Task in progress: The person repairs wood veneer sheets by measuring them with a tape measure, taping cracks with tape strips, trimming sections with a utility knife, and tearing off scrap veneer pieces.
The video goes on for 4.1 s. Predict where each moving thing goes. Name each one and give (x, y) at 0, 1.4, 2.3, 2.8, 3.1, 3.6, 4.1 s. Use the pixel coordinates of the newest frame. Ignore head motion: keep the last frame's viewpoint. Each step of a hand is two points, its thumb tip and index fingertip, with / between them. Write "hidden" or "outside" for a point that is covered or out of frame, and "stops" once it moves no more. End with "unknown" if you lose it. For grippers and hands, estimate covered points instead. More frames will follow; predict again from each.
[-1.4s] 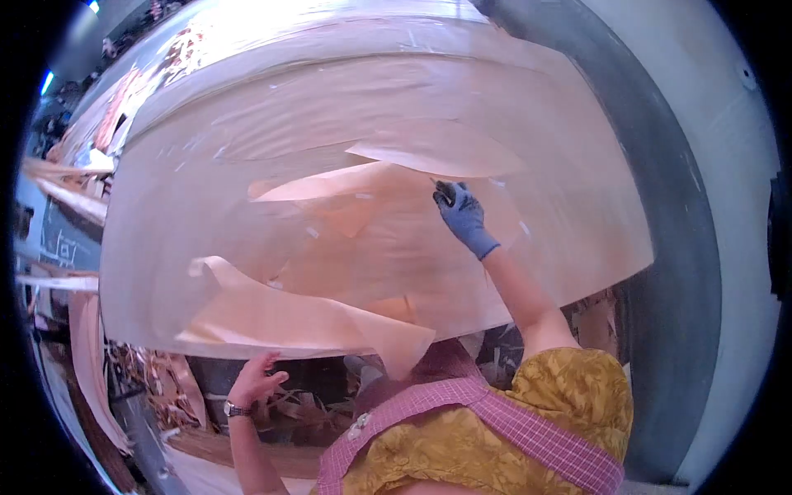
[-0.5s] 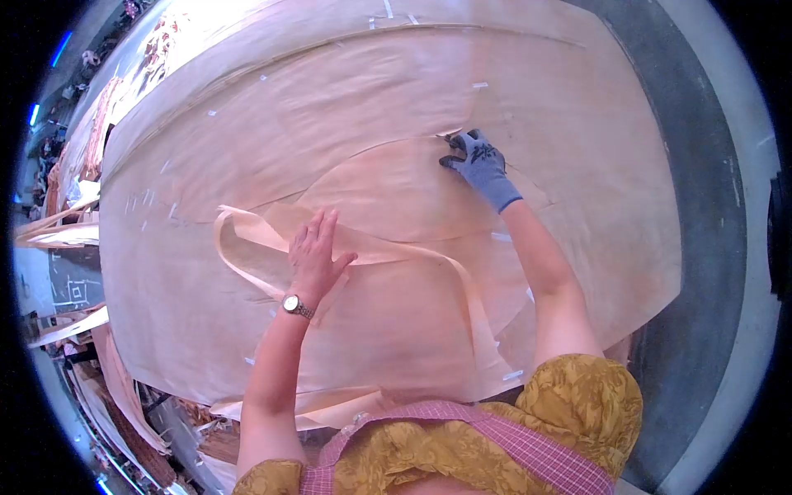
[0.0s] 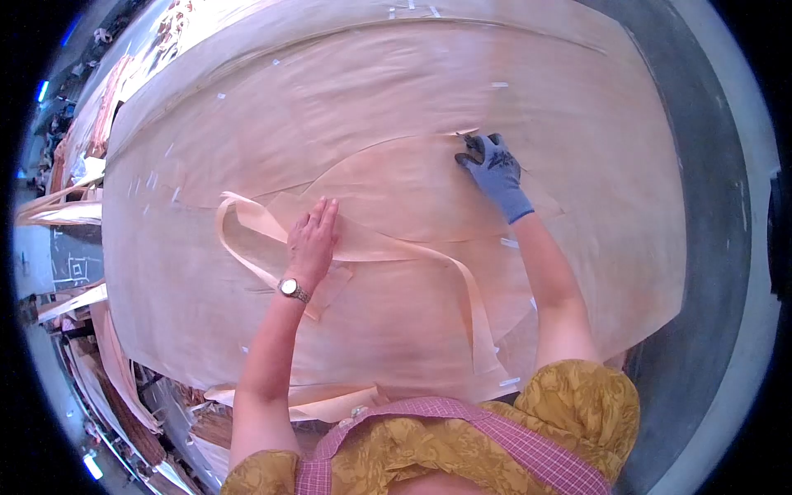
utility knife: (469, 142) (434, 171) (432, 173) (432, 163) (278, 405) (265, 415) (158, 417)
leaf-shaped veneer patch: (421, 189) (427, 191) (417, 194) (397, 194) hidden hidden hidden
thin curled veneer strip: (353, 244) (329, 247) (178, 250) (245, 464) (240, 436) (250, 390) (171, 407)
wide veneer offcut: (322, 401) (322, 401) (322, 401) (322, 401) (322, 401) (280, 379) (157, 397)
left hand: (333, 235)/(334, 201) (278, 250)/(278, 220) (138, 328)/(140, 329) (239, 477)/(239, 477) (233, 451)/(235, 451) (239, 432)/(242, 430) (163, 421)/(167, 415)
right hand: (461, 158)/(473, 143) (433, 183)/(443, 156) (429, 182)/(439, 157) (422, 169)/(433, 151) (284, 416)/(264, 390) (271, 419)/(261, 409) (161, 424)/(158, 419)

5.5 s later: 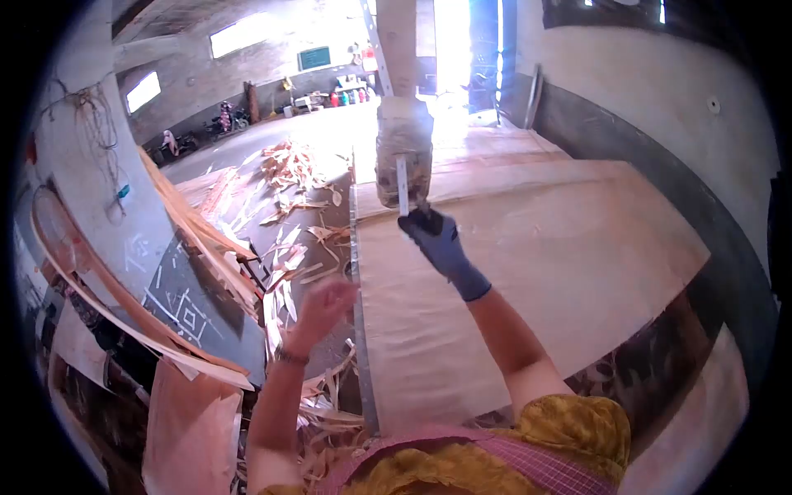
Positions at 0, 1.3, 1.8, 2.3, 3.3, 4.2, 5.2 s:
utility knife: (424, 215) (590, 352) (678, 344) (711, 350) (715, 300) (671, 235) (642, 230)
white tape strip: (402, 186) (576, 404) (664, 354) (699, 354) (706, 298) (653, 229) (626, 226)
small pointed veneer scrap: hidden hidden (695, 302) (677, 301) (690, 327) hidden hidden
left hand: (352, 295)/(354, 287) (509, 268)/(508, 252) (641, 314)/(641, 319) (656, 309)/(658, 315) (677, 353)/(672, 352) (633, 213)/(631, 216) (613, 222)/(609, 218)
right hand: (403, 221)/(408, 227) (586, 352)/(583, 337) (674, 344)/(674, 334) (708, 345)/(704, 350) (712, 299)/(711, 298) (668, 234)/(667, 239) (640, 230)/(639, 235)

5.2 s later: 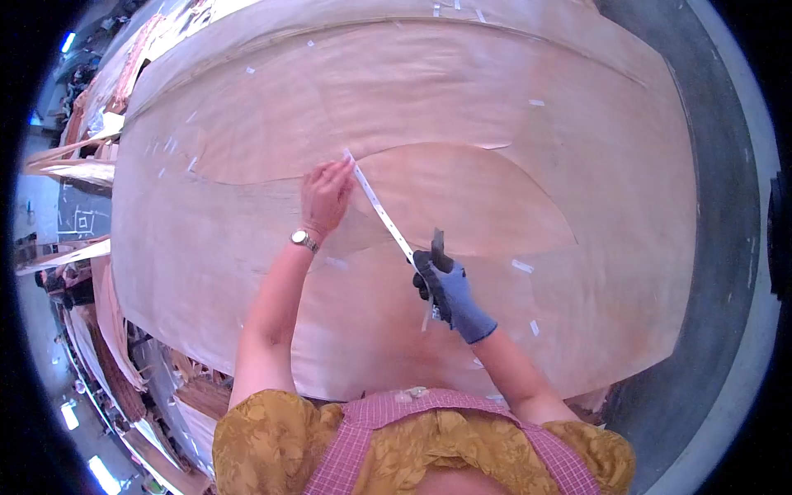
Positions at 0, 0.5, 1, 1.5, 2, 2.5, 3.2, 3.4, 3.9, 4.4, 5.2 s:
utility knife: (438, 257) (514, 173) (556, 187) (557, 215) (576, 186) (574, 249) (603, 244) (588, 271) (599, 263) (533, 270) (421, 239)
white tape strip: (382, 213) (445, 188) (506, 150) (512, 181) (533, 181) (544, 203) (578, 223) (570, 239) (573, 249) (513, 263) (398, 237)
left hand: (351, 181)/(349, 163) (359, 194)/(357, 170) (419, 179)/(425, 146) (493, 188)/(501, 150) (493, 192)/(500, 155) (524, 233)/(539, 199) (534, 222)/(550, 192) (551, 236)/(571, 213) (561, 253)/(572, 233) (496, 287)/(517, 261) (380, 268)/(386, 240)
right hand: (416, 258)/(414, 262) (492, 163)/(483, 170) (542, 165)/(536, 173) (543, 192)/(536, 199) (563, 192)/(565, 199) (566, 232)/(558, 236) (588, 241)/(586, 245) (578, 260)/(573, 261) (588, 264)/(583, 270) (520, 272)/(529, 277) (406, 244)/(409, 249)

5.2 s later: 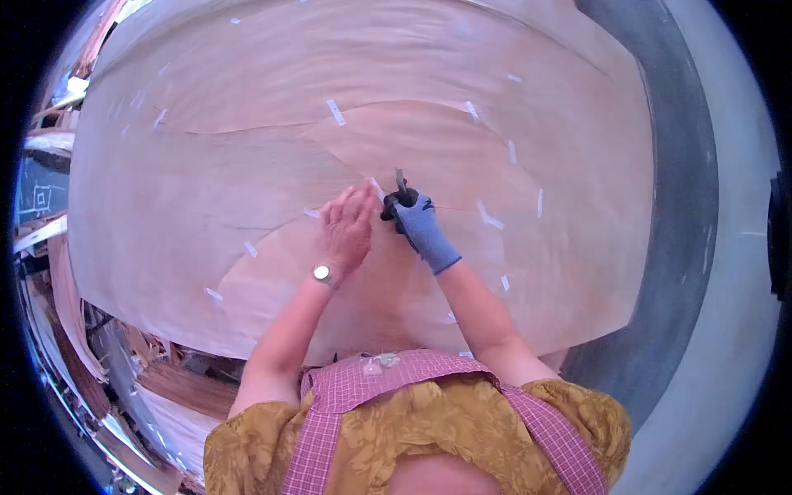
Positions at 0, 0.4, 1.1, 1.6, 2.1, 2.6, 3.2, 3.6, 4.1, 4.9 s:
utility knife: (402, 193) (387, 147) (326, 106) (331, 309) (177, 352) (103, 339) (60, 260) (75, 247) (68, 236) (84, 87)
long bamboo stick: outside outside outside outside outside outside outside outside outside (97, 51)
left hand: (362, 219)/(371, 190) (367, 210)/(369, 183) (342, 191)/(335, 167) (230, 351)/(212, 337) (213, 406)/(212, 405) (107, 354)/(108, 351) (89, 328)/(91, 328) (51, 199)/(52, 200) (71, 118)/(71, 108) (78, 136)/(84, 133)
right hand: (388, 197)/(390, 203) (380, 156)/(389, 145) (307, 123)/(337, 108) (315, 312)/(321, 313) (176, 358)/(177, 352) (105, 347)/(106, 344) (60, 262)/(60, 258) (73, 246)/(76, 250) (69, 230)/(70, 234) (83, 82)/(84, 91)

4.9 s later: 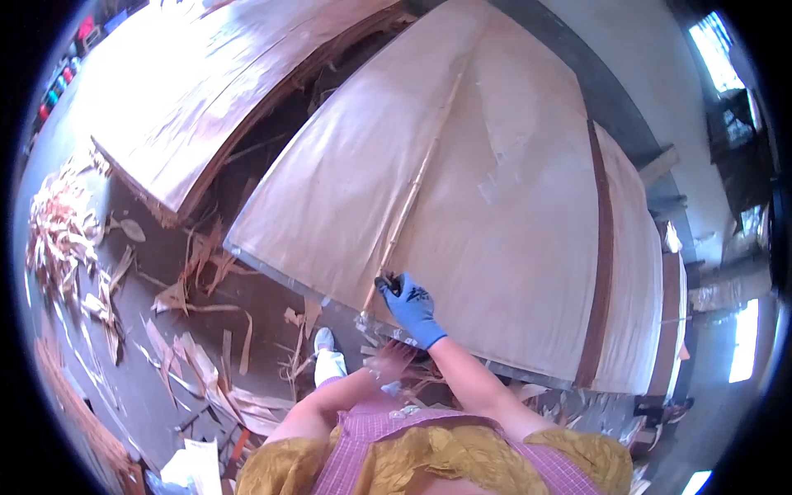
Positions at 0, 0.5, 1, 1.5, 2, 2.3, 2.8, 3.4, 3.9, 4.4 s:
utility knife: (392, 283) (390, 278) (423, 278) (428, 269) (496, 336) (507, 355) (536, 363) (552, 340) (596, 372) (584, 369)
large veneer sheet: (464, 198) (467, 179) (488, 180) (498, 184) (530, 198) (532, 218) (541, 216) (553, 222) (568, 265) (586, 244)
long bamboo stick: (423, 171) (440, 159) (495, 148) (492, 141) (497, 317) (504, 343) (526, 359) hidden hidden hidden
left hand: (411, 371)/(411, 352) (275, 228)/(248, 211) (331, 214)/(320, 209) (370, 216)/(373, 187) (556, 275)/(554, 261) (573, 301)/(574, 290) (594, 324)/(584, 307) (522, 293)/(514, 287) (560, 310)/(555, 305) (586, 352)/(584, 336)
right hand: (380, 286)/(398, 287) (380, 282)/(396, 276) (420, 281)/(427, 273) (418, 272)/(420, 265) (494, 336)/(493, 329) (500, 363)/(505, 350) (528, 368)/(540, 355) (550, 335)/(545, 334) (599, 363)/(593, 361) (584, 368)/(582, 361)

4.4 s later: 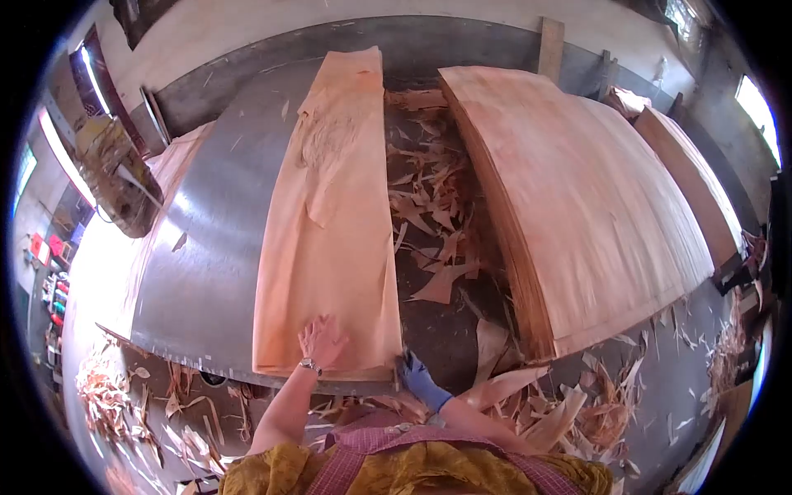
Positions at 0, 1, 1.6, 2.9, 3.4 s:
utility knife: (406, 359) (343, 149) (335, 137) (339, 100) (460, 48)
large veneer sheet: (334, 210) (336, 174) stops
rough knotty veneer piece: (329, 139) (329, 139) (329, 139) (340, 134) (436, 58)
left hand: (346, 339)/(330, 318) (375, 257)/(347, 245) (378, 268)/(348, 255) (374, 260)/(346, 246) (377, 261)/(347, 248)
right hand: (398, 359)/(399, 349) (344, 155)/(339, 142) (335, 137)/(333, 136) (338, 101)/(336, 99) (456, 45)/(453, 42)

